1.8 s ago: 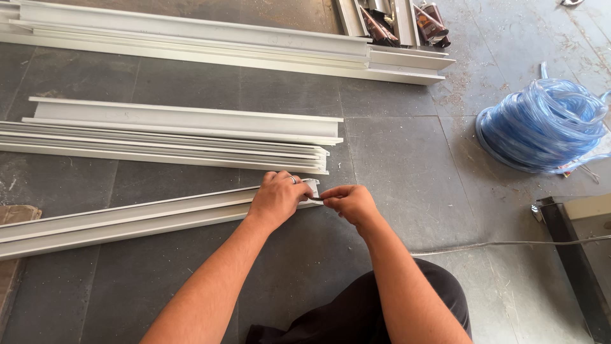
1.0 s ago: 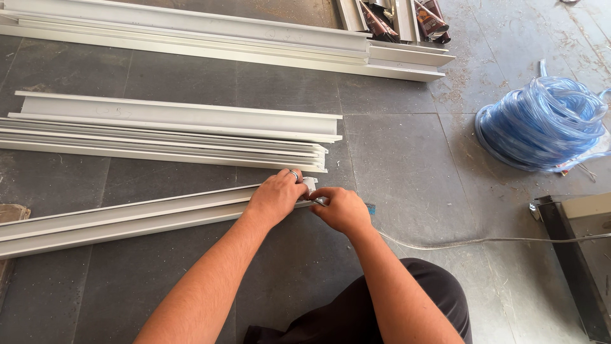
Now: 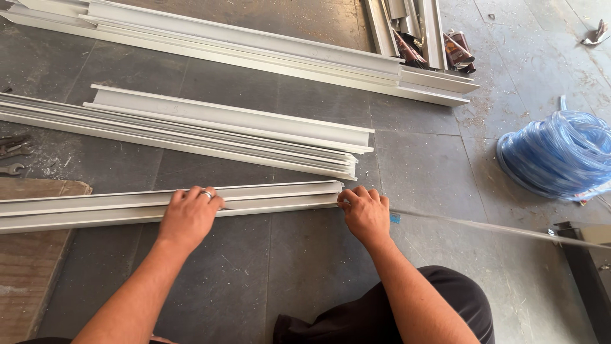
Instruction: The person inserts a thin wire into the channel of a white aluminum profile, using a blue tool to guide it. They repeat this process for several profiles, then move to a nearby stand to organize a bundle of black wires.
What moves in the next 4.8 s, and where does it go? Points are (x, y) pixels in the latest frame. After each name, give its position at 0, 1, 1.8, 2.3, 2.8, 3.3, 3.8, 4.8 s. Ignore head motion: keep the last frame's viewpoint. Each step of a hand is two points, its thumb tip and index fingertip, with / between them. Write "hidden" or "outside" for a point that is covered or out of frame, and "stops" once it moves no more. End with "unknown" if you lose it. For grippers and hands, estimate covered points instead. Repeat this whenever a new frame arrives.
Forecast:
white double-channel aluminum profile: (158, 207) (138, 210) (156, 212) (217, 214) (236, 217) (293, 212) stops
thin gray wire strip: (468, 225) (447, 258) (450, 259) (479, 257) (478, 254) (487, 232) (487, 230) (503, 236)
left hand: (210, 207)/(219, 202) (79, 216)/(72, 214) (147, 215)/(137, 200) (197, 220)/(189, 213) (180, 223)/(163, 213) (74, 236)/(51, 225) (34, 240)/(18, 233) (134, 232)/(100, 229)
right hand: (342, 202)/(342, 200) (321, 214)/(322, 199) (326, 210)/(325, 208) (264, 233)/(264, 221) (256, 227)/(253, 223) (301, 223)/(303, 223) (298, 226)/(301, 225) (303, 221)/(305, 220)

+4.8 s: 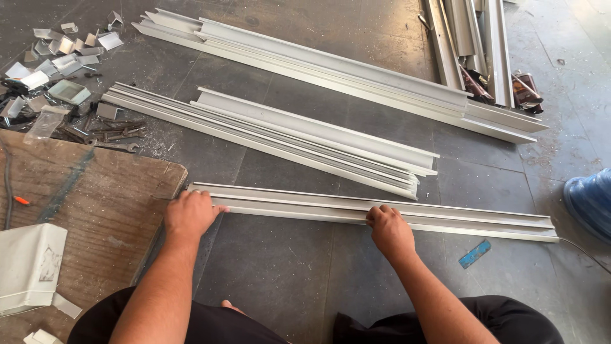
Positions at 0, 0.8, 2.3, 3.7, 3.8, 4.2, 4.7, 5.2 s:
white double-channel aluminum profile: (365, 211) (327, 200) (199, 195) (204, 198) (204, 198) (197, 194) (210, 194) (221, 194)
thin gray wire strip: (584, 251) (577, 263) (494, 268) (413, 239) (414, 240) (441, 270) stops
flat blue blade tool: (475, 253) (475, 253) (475, 253) (475, 253) (475, 253) (464, 249) (443, 221) (425, 210)
left hand: (227, 209)/(201, 204) (267, 212)/(264, 193) (282, 222)/(263, 189) (283, 213)/(267, 188) stops
right hand: (370, 221)/(372, 220) (338, 219)/(331, 208) (395, 236)/(392, 231) (429, 247)/(433, 248) (430, 248)/(433, 249) (470, 243)/(473, 251) (432, 232)/(438, 233) (398, 217)/(399, 214)

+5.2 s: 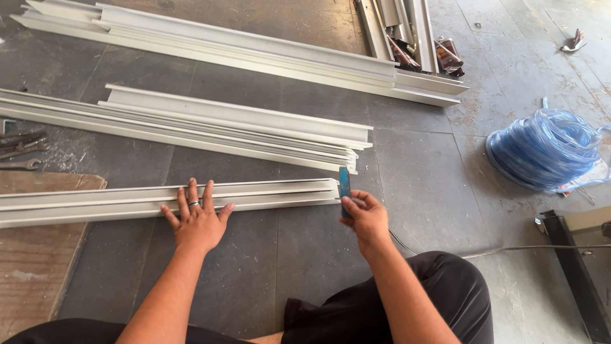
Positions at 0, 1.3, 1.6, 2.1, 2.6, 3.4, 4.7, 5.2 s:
white double-channel aluminum profile: (158, 202) (207, 195) (209, 195) (208, 196) (200, 198) (205, 194) (196, 198) (178, 200)
thin gray wire strip: (473, 255) (444, 225) (447, 218) (453, 206) (459, 183) (468, 214) (471, 200) (466, 205)
flat blue blade tool: (345, 189) (340, 193) (338, 190) (338, 187) (365, 201) (368, 217) stops
left hand: (231, 204)/(209, 181) (342, 188)/(338, 188) (343, 187)/(337, 187) (341, 187)/(336, 186) (325, 171)/(324, 175) (327, 176)/(331, 176) (308, 182)/(309, 180) (299, 185)/(300, 182)
right hand: (344, 198)/(346, 194) (340, 204)/(337, 200) (340, 199)/(336, 196) (342, 196)/(339, 191) (354, 214)/(361, 207) (347, 183)/(344, 178) (327, 186)/(329, 183) (317, 190)/(319, 186)

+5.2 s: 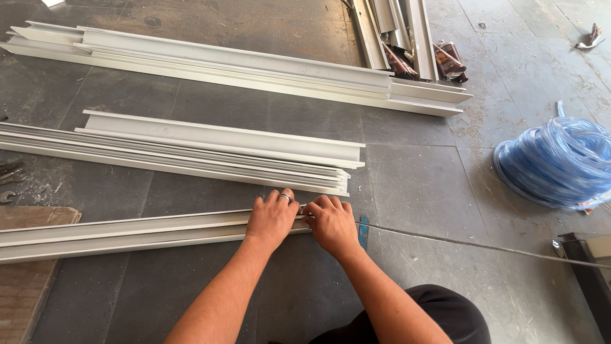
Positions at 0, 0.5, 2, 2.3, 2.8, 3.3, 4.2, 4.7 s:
white double-channel aluminum profile: (153, 232) (147, 231) (210, 233) (265, 231) (296, 238) (326, 234) (190, 235) (113, 254)
thin gray wire strip: (468, 244) (465, 247) (375, 323) (398, 325) outside outside (375, 339) outside
left hand: (286, 212)/(289, 207) (207, 220)/(216, 216) (105, 230)/(87, 222) (100, 230)/(83, 223) (86, 233)/(68, 227) (79, 238)/(61, 237) (63, 237)/(86, 242) (150, 241)/(131, 223)
right hand: (305, 218)/(307, 213) (343, 212)/(345, 210) (259, 233)/(261, 219) (319, 227)/(319, 221) (348, 243)/(344, 232) (376, 243)/(369, 231) (245, 243)/(235, 225) (204, 247)/(198, 241)

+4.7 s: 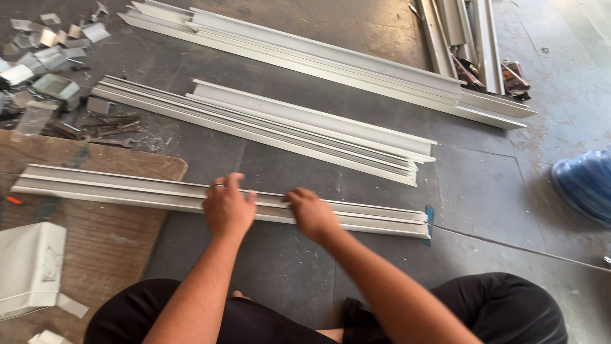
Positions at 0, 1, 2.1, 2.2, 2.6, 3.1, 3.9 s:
white double-channel aluminum profile: (221, 200) (234, 203) (213, 199) (220, 198) (233, 200) (238, 196) (286, 197)
thin gray wire strip: (516, 247) (517, 263) (564, 283) (562, 283) (560, 264) (560, 264) (554, 235)
flat blue blade tool: (429, 225) (429, 225) (429, 225) (429, 225) (439, 222) (452, 204) (426, 199)
left hand: (252, 194)/(237, 176) (301, 218)/(293, 193) (293, 222)/(288, 191) (293, 219)/(287, 188) (288, 217)/(281, 187) (291, 213)/(282, 181) (410, 197)/(408, 188)
right hand: (293, 206)/(287, 200) (442, 225)/(437, 221) (445, 218)/(443, 221) (438, 222)/(436, 226) (426, 228)/(433, 227) (432, 208)/(429, 205) (409, 216)/(409, 210)

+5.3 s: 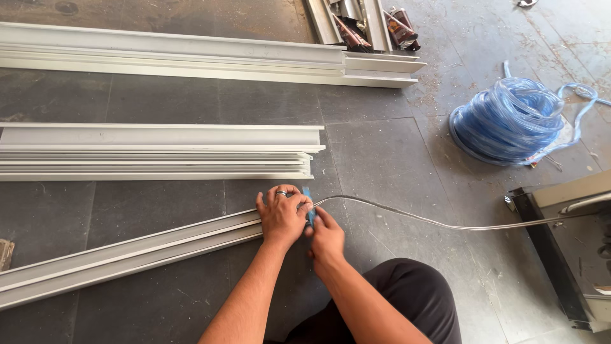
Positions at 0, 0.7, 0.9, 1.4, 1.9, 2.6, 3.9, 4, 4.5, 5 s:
white double-channel aluminum profile: (153, 251) (155, 250) (153, 250) (91, 280) (25, 290) (46, 174) (204, 136) stops
thin gray wire strip: (434, 223) (433, 220) (437, 214) (407, 238) (407, 238) (407, 238) (407, 238) (407, 238) (407, 238) hidden
flat blue blade tool: (309, 207) (307, 203) (306, 207) (328, 217) stops
long white aluminum channel: (170, 43) (170, 43) (170, 43) (170, 43) (170, 43) (170, 43) (184, 44) (188, 44) (191, 37) (194, 50)
left hand: (309, 206)/(307, 206) (309, 205)/(305, 203) (309, 205)/(306, 203) (208, 265)/(191, 217) (152, 274)/(140, 241) (167, 193)/(162, 156) (274, 75)/(274, 50) (275, 68)/(282, 37) (279, 64)/(281, 32) (270, 68)/(284, 34)
right hand: (316, 218)/(314, 208) (313, 216)/(310, 205) (315, 219)/(313, 210) (284, 224)/(301, 203) (275, 257)/(273, 223) (280, 202)/(286, 165) (366, 127)/(365, 124) (365, 125)/(364, 122) (360, 127)/(358, 125) (352, 132)/(349, 132)

